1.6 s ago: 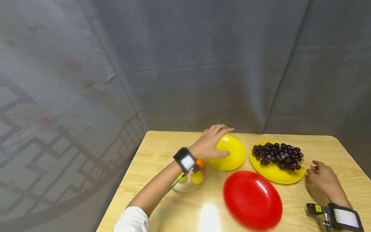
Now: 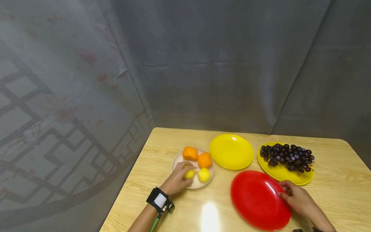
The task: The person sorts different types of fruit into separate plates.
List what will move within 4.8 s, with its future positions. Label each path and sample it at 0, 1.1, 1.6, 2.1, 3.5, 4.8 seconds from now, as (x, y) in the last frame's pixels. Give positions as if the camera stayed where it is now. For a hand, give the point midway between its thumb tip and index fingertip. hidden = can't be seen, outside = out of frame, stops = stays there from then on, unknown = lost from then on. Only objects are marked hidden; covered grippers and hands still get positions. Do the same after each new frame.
yellow pear: (189, 174) (257, 192) (256, 196) (258, 196) (271, 186) (271, 186)
yellow pear: (204, 175) (204, 175) (204, 175) (204, 175) (203, 176) (226, 180)
left hand: (196, 176) (267, 198) (266, 203) (266, 203) (211, 177) (237, 184)

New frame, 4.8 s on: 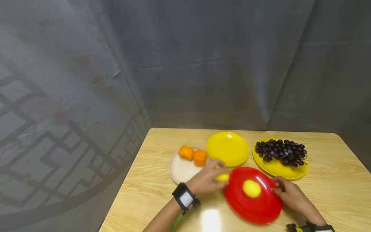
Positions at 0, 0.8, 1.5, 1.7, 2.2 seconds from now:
yellow pear: (222, 177) (248, 191) (247, 193) (244, 193) (240, 195)
left hand: (232, 180) (259, 198) (259, 198) (258, 198) (250, 193)
right hand: (275, 187) (275, 187) (275, 187) (276, 186) (274, 167)

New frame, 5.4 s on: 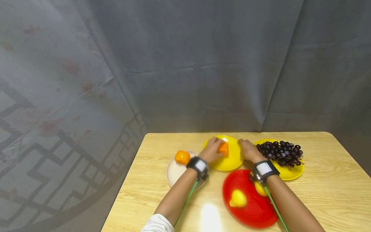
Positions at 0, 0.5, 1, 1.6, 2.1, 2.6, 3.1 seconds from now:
orange: (183, 157) (183, 157) (184, 158) (185, 160) (190, 156) (219, 158) (228, 159)
left hand: (228, 150) (210, 147) (189, 157) (187, 160) (192, 156) (221, 157) (233, 158)

